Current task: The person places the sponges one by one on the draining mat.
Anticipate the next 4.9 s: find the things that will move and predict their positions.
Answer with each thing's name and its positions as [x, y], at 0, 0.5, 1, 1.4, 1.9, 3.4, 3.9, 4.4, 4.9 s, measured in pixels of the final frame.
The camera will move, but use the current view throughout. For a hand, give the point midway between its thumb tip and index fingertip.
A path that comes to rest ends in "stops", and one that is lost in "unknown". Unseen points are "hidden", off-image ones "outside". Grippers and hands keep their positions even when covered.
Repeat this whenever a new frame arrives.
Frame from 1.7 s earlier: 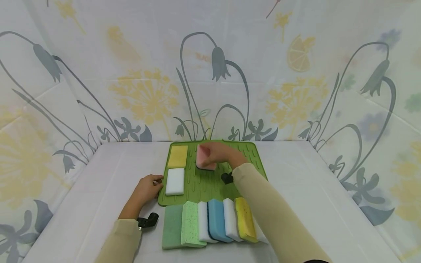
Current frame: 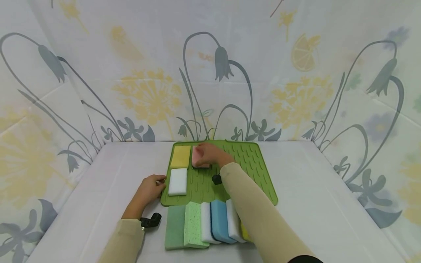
right hand: [197, 155] [197, 155] [200, 155] [206, 158] [212, 161] [237, 182] [242, 191] [246, 200] [252, 207]

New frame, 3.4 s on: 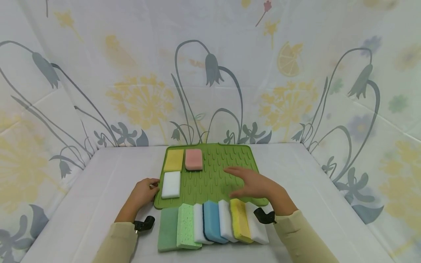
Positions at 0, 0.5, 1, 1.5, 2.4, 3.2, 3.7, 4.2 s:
white sponge: [257, 224] [257, 224] [257, 224] [257, 224] [257, 224] [255, 220] [255, 211] [250, 202]
right hand: [228, 182] [234, 191] [237, 200] [243, 207] [254, 217] [254, 217] [253, 209] [247, 201]

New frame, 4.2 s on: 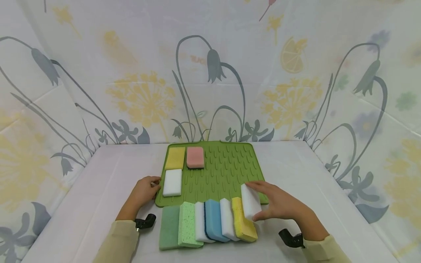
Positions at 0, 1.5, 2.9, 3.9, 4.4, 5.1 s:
white sponge: [252, 202] [226, 179] [203, 177] [195, 182] stops
right hand: [249, 200] [224, 178] [201, 175] [192, 179] stops

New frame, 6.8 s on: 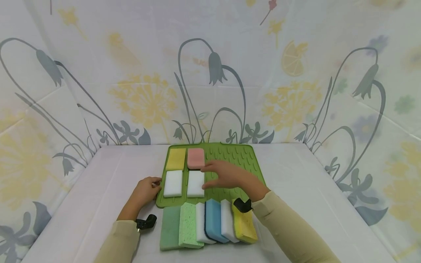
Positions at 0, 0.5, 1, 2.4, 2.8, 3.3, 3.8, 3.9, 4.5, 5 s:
thick yellow notched sponge: [245, 222] [245, 222] [245, 222] [245, 222] [244, 219] [244, 219] [245, 214] [244, 211] [243, 202] [240, 192]
right hand: [203, 179] [213, 184] [224, 190] [243, 211] [243, 214] [243, 214] [244, 210] [243, 208] [241, 199] [238, 189]

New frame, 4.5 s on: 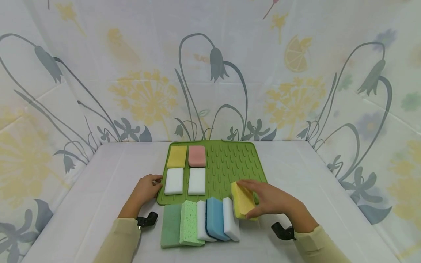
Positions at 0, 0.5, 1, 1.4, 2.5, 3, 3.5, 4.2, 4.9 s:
thick yellow notched sponge: [244, 200] [241, 190] [236, 179] [229, 172] [219, 156] stops
right hand: [242, 198] [239, 188] [234, 177] [227, 169] [218, 155] unknown

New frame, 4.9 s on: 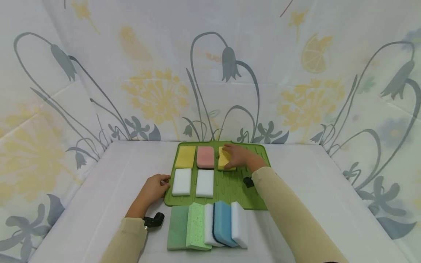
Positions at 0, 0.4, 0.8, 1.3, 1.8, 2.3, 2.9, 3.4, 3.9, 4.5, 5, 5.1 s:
white sponge: [239, 224] [239, 224] [239, 224] [239, 224] [239, 224] [239, 224] [239, 224] [239, 224] [240, 223] [241, 221] [242, 212] [242, 210]

